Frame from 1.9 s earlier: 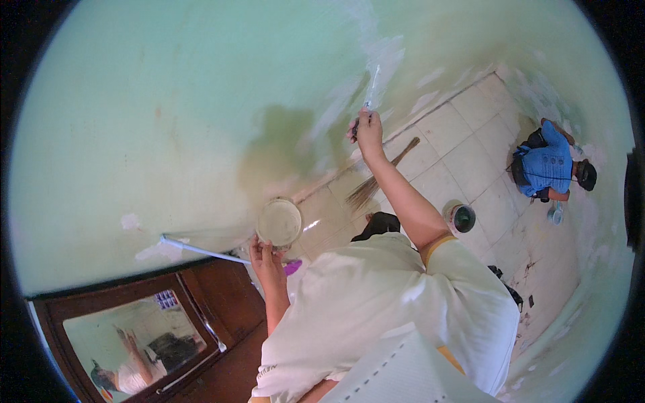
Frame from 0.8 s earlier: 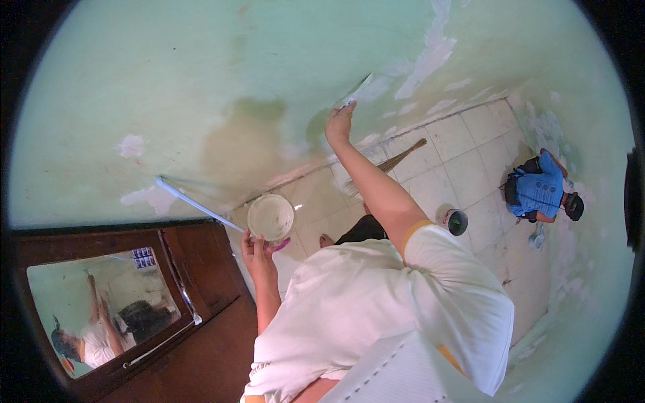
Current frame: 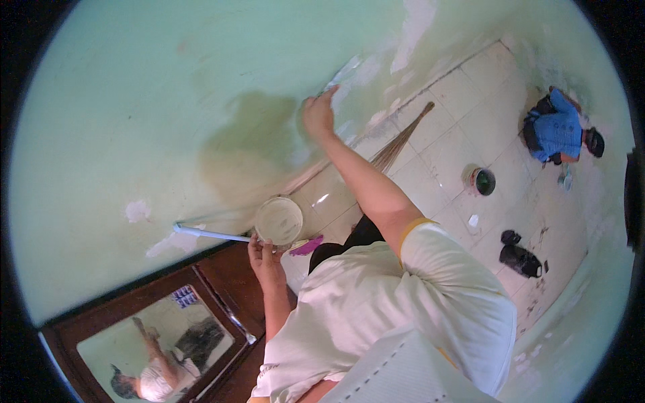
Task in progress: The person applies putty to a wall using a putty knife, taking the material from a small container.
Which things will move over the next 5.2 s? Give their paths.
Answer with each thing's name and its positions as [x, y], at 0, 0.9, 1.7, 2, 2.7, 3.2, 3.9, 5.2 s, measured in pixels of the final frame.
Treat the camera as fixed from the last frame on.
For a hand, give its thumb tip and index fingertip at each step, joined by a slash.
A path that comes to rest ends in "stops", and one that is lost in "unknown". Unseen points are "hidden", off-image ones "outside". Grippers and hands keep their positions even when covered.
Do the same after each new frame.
putty knife with dark handle: [332, 85] [332, 88] [321, 120] [336, 87] [323, 91] [320, 93] [313, 107] [314, 106]
small clear plastic putty container: [278, 222] [259, 221] [260, 217] [261, 217] [262, 219] [262, 219] [266, 214] [266, 220]
left hand: [269, 241]/[259, 232] [246, 232]/[240, 222] [246, 228]/[241, 217] [246, 228]/[241, 217] [248, 228]/[242, 217] [248, 228]/[243, 217] [251, 223]/[247, 212] [251, 229]/[247, 218]
right hand: [312, 101]/[337, 92] [332, 95]/[318, 100] [320, 123]/[309, 129] [333, 94]/[324, 100] [321, 97]/[310, 106] [317, 98]/[310, 107] [309, 117]/[304, 123] [302, 120]/[320, 111]

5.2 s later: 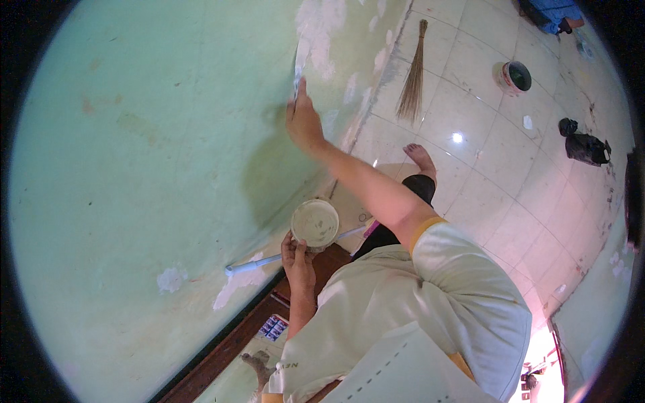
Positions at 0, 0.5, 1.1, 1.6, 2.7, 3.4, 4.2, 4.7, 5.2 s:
putty knife with dark handle: [298, 78] [294, 76] [296, 90] [290, 69] [302, 93] [322, 79] [298, 94] [300, 73] [351, 64]
right hand: [294, 99]/[308, 79] [289, 101]/[305, 81] [292, 115]/[305, 93] [287, 97]/[301, 74] [297, 119]/[312, 94] [311, 107]/[330, 84] [291, 119]/[309, 98] [294, 103]/[312, 78] [340, 76]/[356, 68]

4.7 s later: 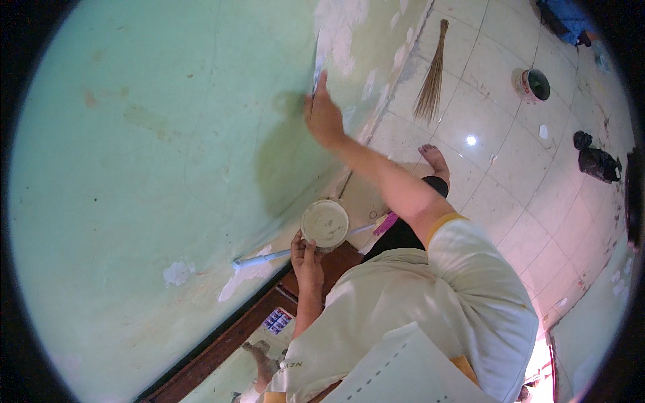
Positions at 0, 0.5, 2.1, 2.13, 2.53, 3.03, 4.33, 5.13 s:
putty knife with dark handle: [317, 70] [370, 62] [421, 120] [424, 117] [429, 89] [445, 67] [370, 27] [370, 45]
small clear plastic putty container: [324, 225] [321, 225] [354, 215] [356, 216] [368, 243] [422, 280] [488, 179] [488, 173]
left hand: [312, 242]/[303, 231] [308, 241]/[298, 231] [348, 238]/[336, 231] [351, 239]/[339, 233] [371, 266]/[359, 261] [430, 295]/[420, 295] [506, 198]/[493, 207] [505, 191]/[495, 201]
right hand: [310, 99]/[330, 75] [358, 74]/[374, 66] [425, 118]/[425, 127] [430, 117]/[430, 125] [441, 97]/[446, 91] [457, 68]/[455, 56] [378, 25]/[383, 15] [379, 38]/[379, 29]

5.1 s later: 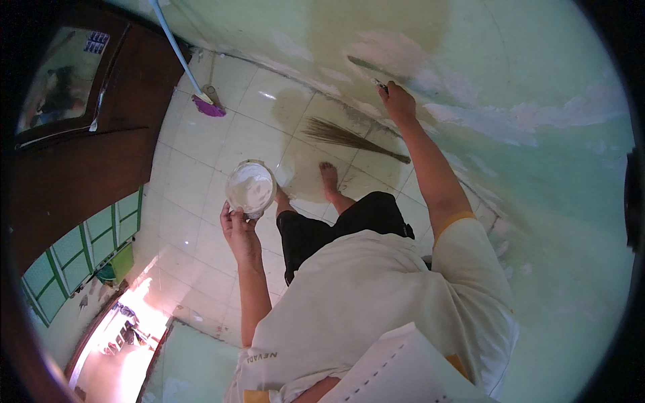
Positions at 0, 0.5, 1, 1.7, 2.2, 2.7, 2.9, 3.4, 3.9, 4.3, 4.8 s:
putty knife with dark handle: [375, 80] [386, 97] [411, 105] [423, 141] [414, 214] [412, 205] [414, 200] [411, 173] [420, 177] [424, 184] [429, 181]
small clear plastic putty container: [251, 188] [255, 185] [260, 183] [267, 171] [296, 144] [295, 152] [290, 150] [274, 138] [270, 129] [284, 127] [295, 116]
left hand: [239, 209]/[230, 201] [241, 205]/[233, 196] [248, 203]/[238, 194] [249, 189]/[240, 174] [262, 157]/[261, 134] [267, 160]/[262, 135] [262, 161]/[257, 135] [247, 153]/[241, 126] [243, 145]/[236, 118] [255, 141]/[249, 114] [271, 127]/[262, 100]
right hand: [381, 90]/[392, 92] [392, 106]/[402, 107] [415, 116]/[424, 121] [429, 154]/[433, 159] [414, 218]/[406, 222] [411, 211]/[403, 212] [412, 206]/[404, 205] [416, 194]/[408, 187] [431, 210]/[421, 197] [435, 213]/[422, 201] [439, 210]/[427, 198]

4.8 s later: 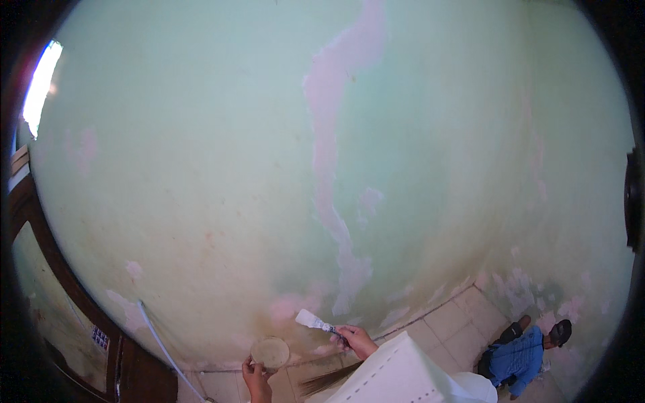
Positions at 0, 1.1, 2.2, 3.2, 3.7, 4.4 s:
putty knife with dark handle: [324, 325] [321, 327] [322, 329] [322, 327] [327, 317] [310, 324]
small clear plastic putty container: [269, 355] [278, 366] [276, 356] [282, 341] [281, 329] [294, 325]
left hand: [262, 363]/[250, 356] [272, 380]/[259, 373] [267, 366]/[257, 356] [268, 350]/[262, 340] [267, 342]/[262, 329] [283, 339]/[272, 325]
right hand: [339, 328]/[333, 331] [339, 325]/[332, 330] [336, 332]/[328, 335] [335, 331]/[332, 331] [343, 326]/[340, 321] [317, 325]/[321, 324]

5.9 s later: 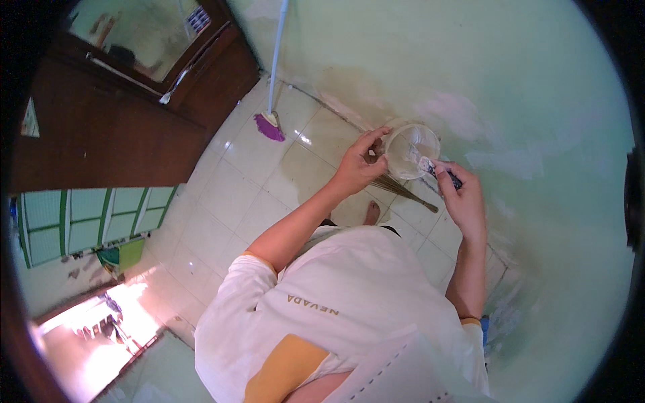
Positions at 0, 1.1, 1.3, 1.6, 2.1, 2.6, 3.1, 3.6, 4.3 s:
putty knife with dark handle: [431, 168] [328, 150] [325, 142] [320, 142] [307, 129] [289, 127] [275, 122] [242, 172] [234, 194]
small clear plastic putty container: [411, 151] [301, 145] [294, 145] [287, 142] [268, 131] [258, 135] [247, 124] [233, 154] [228, 173]
left hand: [386, 159]/[387, 130] [293, 163]/[281, 140] [287, 164]/[274, 141] [278, 160]/[265, 140] [255, 149]/[246, 137] [242, 151]/[233, 143] [229, 134]/[225, 124] [212, 159]/[216, 145] [209, 175]/[214, 161]
right hand: [439, 168]/[434, 167] [352, 149]/[344, 152] [347, 142]/[339, 148] [347, 146]/[342, 152] [337, 130]/[325, 133] [319, 128]/[304, 132] [297, 133]/[287, 131] [253, 192]/[249, 188] [245, 213]/[240, 207]

